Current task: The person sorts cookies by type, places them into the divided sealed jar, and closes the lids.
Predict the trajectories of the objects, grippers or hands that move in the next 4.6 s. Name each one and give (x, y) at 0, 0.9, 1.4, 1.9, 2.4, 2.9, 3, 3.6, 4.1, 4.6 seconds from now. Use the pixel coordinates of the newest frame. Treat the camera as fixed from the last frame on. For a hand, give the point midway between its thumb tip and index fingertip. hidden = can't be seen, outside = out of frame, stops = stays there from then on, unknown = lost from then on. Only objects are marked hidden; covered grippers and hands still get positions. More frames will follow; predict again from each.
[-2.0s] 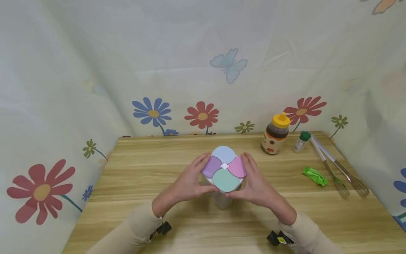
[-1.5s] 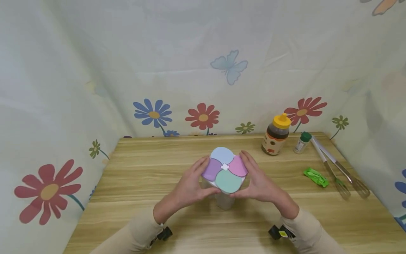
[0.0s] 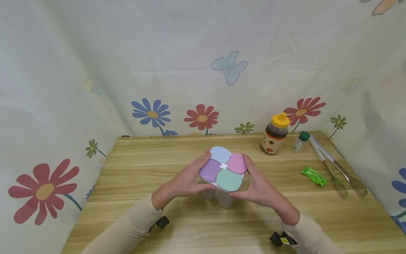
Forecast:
left hand: (210, 168) (210, 170) (210, 171) (210, 171) (216, 177) (222, 182) (223, 182) (230, 183) stops
right hand: (229, 172) (231, 168) (231, 167) (231, 167) (234, 168) (242, 166) (243, 165) (256, 160) (267, 160) (278, 162)

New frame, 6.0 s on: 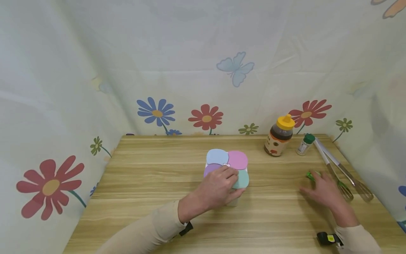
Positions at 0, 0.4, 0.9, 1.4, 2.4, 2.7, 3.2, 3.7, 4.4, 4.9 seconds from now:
green wrapped cookie packet: (317, 179) (317, 178) (317, 178) (317, 178) (317, 178) (316, 177) (315, 177) (310, 171) (292, 161) (279, 158)
left hand: (236, 183) (236, 184) (236, 184) (237, 183) (234, 177) (233, 176) (233, 171) stops
right hand: (299, 178) (304, 181) (309, 178) (309, 179) (309, 178) (309, 179) (308, 177) (305, 170) (289, 161) (277, 161)

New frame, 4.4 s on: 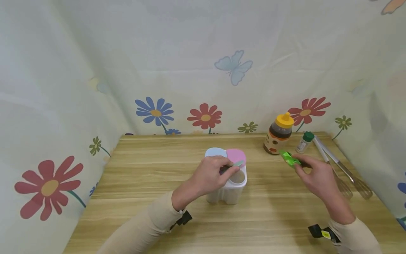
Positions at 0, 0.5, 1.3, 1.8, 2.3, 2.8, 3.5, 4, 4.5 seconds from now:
green wrapped cookie packet: (291, 159) (278, 157) (259, 163) (252, 166) (240, 176) (233, 179) (231, 176) (231, 176) (236, 178)
right hand: (288, 160) (277, 159) (259, 166) (251, 170) (239, 178) (231, 181) stops

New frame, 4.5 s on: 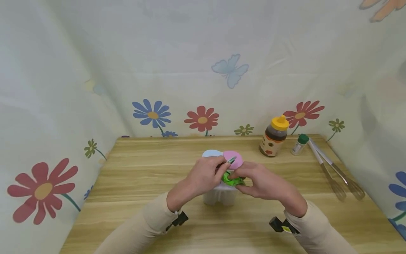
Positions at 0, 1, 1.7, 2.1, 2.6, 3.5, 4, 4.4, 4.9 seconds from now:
left hand: (224, 166) (224, 166) (225, 167) (224, 167) (224, 167) (224, 167) (225, 167) (227, 172) (230, 178)
right hand: (228, 182) (235, 174) (234, 175) (231, 175) (232, 177) (234, 182) (233, 182) (238, 179) (243, 173)

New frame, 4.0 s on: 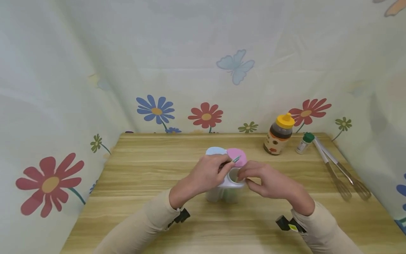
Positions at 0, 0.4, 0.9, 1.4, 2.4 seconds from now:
left hand: (229, 166) (231, 170) (234, 177) (234, 179) unknown
right hand: (237, 180) (242, 177) (247, 172) (246, 168) unknown

